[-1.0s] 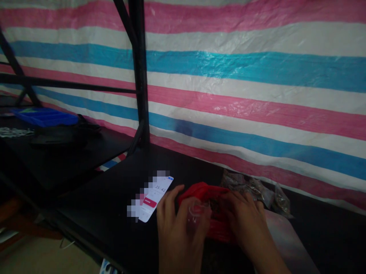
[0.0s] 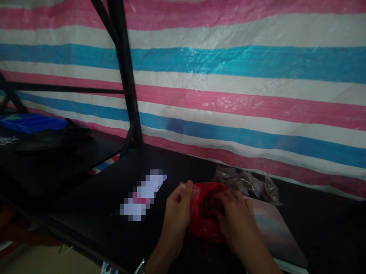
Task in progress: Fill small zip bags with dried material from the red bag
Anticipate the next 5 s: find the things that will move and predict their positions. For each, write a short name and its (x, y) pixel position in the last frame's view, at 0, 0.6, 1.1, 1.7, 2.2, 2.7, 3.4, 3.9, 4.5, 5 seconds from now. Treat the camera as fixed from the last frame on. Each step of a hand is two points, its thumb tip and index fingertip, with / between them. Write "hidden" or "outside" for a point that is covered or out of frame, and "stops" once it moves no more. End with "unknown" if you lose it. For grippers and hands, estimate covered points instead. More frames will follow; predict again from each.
small clear zip bag: (189, 196) (192, 198) (186, 196) (186, 196) (178, 196) (173, 196) (170, 201) (167, 204) (167, 200) (184, 202)
small clear plastic scoop cup: (209, 205) hidden hidden hidden (206, 207) (202, 206) (201, 210) (204, 209) (202, 201) (201, 194)
left hand: (195, 178)/(196, 194) (206, 186)/(202, 195) (193, 178)/(194, 186) (192, 177)/(191, 186) (178, 177)/(188, 178) (172, 178)/(180, 184) unknown
right hand: (221, 207)/(211, 200) (217, 205)/(210, 198) (217, 209)/(203, 199) (215, 207)/(207, 200) (209, 206)/(203, 201) (209, 207)/(204, 198) (213, 216)/(201, 206) (213, 217)/(200, 209) (208, 208)/(202, 198) (203, 203)/(194, 186)

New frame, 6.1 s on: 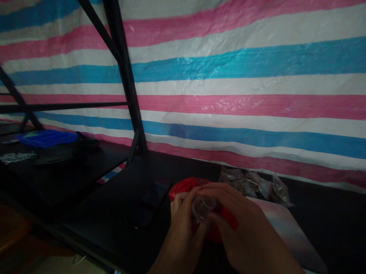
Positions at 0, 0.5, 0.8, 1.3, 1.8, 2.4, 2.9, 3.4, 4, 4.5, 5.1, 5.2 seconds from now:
red plastic bag: (197, 198) (197, 198) (197, 198) (207, 207) (212, 207) (215, 210) (216, 210) (214, 201) (212, 192) (212, 192) (215, 205) (215, 204)
small clear zip bag: (199, 212) (192, 208) (174, 204) (185, 204) (185, 204) (182, 202) (184, 202) (189, 206) (196, 211) stops
small clear plastic scoop cup: (206, 204) (206, 197) (214, 201) (214, 226) (217, 217) (224, 222) (221, 214) (218, 206) (202, 205) (229, 202) (224, 214) (225, 214)
left hand: (205, 213)/(204, 194) (202, 205)/(200, 192) (184, 196)/(175, 191) (199, 209)/(187, 192) (200, 216)/(188, 193) (200, 213)/(187, 191) (208, 214)/(196, 191) unknown
right hand: (217, 212)/(190, 198) (214, 203)/(203, 187) (220, 203)/(207, 195) (232, 238)/(209, 225) (230, 227)/(215, 215) (231, 233)/(219, 221) (229, 232)/(215, 215) (224, 217)/(213, 203) (214, 211)/(189, 198) (234, 205)/(218, 197) (238, 225)/(218, 213) (238, 225)/(218, 213)

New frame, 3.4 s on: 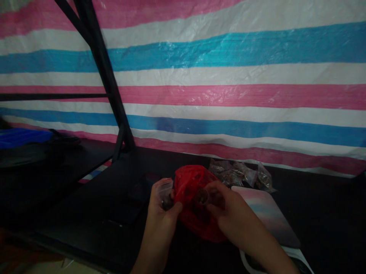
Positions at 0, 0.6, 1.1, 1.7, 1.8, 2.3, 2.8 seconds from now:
red plastic bag: (199, 193) (198, 184) (198, 184) (201, 197) (201, 196) (199, 195) (196, 195)
small clear zip bag: (174, 200) (181, 205) (179, 205) (181, 204) (179, 203) (174, 202) (169, 200)
small clear plastic scoop cup: (204, 198) (186, 198) (215, 193) (211, 205) (211, 204) (207, 208) (203, 206)
right hand: (211, 207)/(200, 195) (199, 203)/(173, 192) (220, 195)/(205, 189) (224, 214)/(205, 205) (224, 214)/(205, 204) (217, 219)/(202, 212) (212, 216)/(200, 206)

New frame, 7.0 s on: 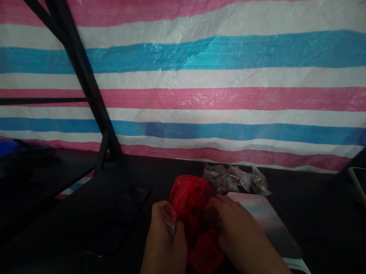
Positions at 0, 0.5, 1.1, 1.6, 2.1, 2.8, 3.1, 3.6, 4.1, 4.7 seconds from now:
red plastic bag: (194, 218) (186, 216) (184, 219) (180, 221) (178, 224) (175, 222) (174, 220) (180, 214) (182, 210) (178, 211)
small clear zip bag: (169, 221) (159, 221) (162, 237) (156, 238) (149, 241) (150, 240) (147, 238) (146, 226) (157, 224) (148, 221)
small clear plastic scoop cup: (210, 216) (203, 223) (206, 226) (205, 226) (204, 225) hidden hidden hidden hidden (188, 219)
left hand: (177, 217)/(173, 209) (171, 215)/(163, 208) (170, 237)/(161, 219) (169, 238)/(155, 221) (166, 239)/(150, 224) (160, 241)/(147, 223) (162, 240)/(149, 220) (166, 228)/(151, 210) (170, 229)/(159, 211) (165, 219)/(151, 207)
right hand: (228, 231)/(204, 216) (219, 237)/(197, 223) (221, 236)/(200, 224) (210, 252)/(190, 235) (214, 239)/(196, 227) (195, 257)/(178, 233) (189, 260)/(178, 231) (197, 240)/(184, 226) (197, 238)/(183, 227) (200, 232)/(187, 220)

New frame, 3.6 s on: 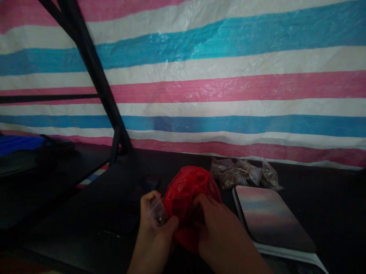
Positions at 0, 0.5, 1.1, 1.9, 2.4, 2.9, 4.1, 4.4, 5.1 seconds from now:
red plastic bag: (189, 203) (190, 200) (187, 200) (188, 199) (194, 196) (194, 195) (195, 182) (195, 182) (201, 192)
small clear zip bag: (157, 212) (168, 211) (159, 208) (164, 208) (167, 206) (161, 203) (197, 214) (168, 211) (170, 211)
small clear plastic scoop cup: hidden hidden (196, 208) (199, 208) (201, 206) (203, 200) (202, 205) (212, 180) (201, 195)
left hand: (176, 215)/(162, 198) (179, 216)/(169, 199) (175, 207)/(161, 196) (178, 206)/(166, 194) (180, 206)/(169, 192) (179, 194)/(162, 188) (206, 205)/(202, 197) (187, 196)/(177, 198) (197, 196)/(178, 201)
right hand: (205, 227)/(192, 215) (205, 226)/(192, 215) (208, 221)/(195, 209) (208, 219)/(196, 210) (210, 219)/(196, 209) (214, 212)/(201, 203) (219, 213)/(186, 206) (214, 188)/(203, 175) (200, 192)/(192, 193)

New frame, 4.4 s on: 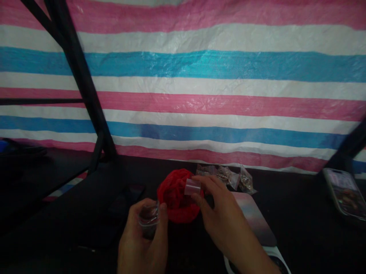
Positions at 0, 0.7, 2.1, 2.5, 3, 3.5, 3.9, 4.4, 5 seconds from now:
red plastic bag: (179, 196) (182, 199) (177, 208) (175, 208) (179, 203) (181, 197) (183, 196) (183, 198) (183, 201)
small clear zip bag: (149, 220) (151, 219) (141, 222) (137, 220) (131, 214) (163, 211) (163, 207) (153, 212) (141, 211)
small clear plastic scoop cup: (193, 187) (181, 202) (183, 214) (187, 213) (194, 197) (189, 204) (187, 205) (186, 207) (195, 197)
left hand: (168, 204)/(160, 206) (178, 203)/(160, 209) (160, 220)/(151, 212) (160, 217)/(153, 213) (154, 204)/(133, 202) (179, 206)/(165, 190) (177, 205)/(167, 189) (168, 209)/(162, 189) (159, 193)/(138, 183)
right hand: (194, 194)/(185, 182) (181, 198)/(174, 201) (189, 223)/(178, 216) (188, 220)/(176, 209) (197, 202)/(190, 196) (195, 209)/(186, 200) (193, 212)/(183, 202) (192, 215)/(184, 204) (198, 203)/(191, 200)

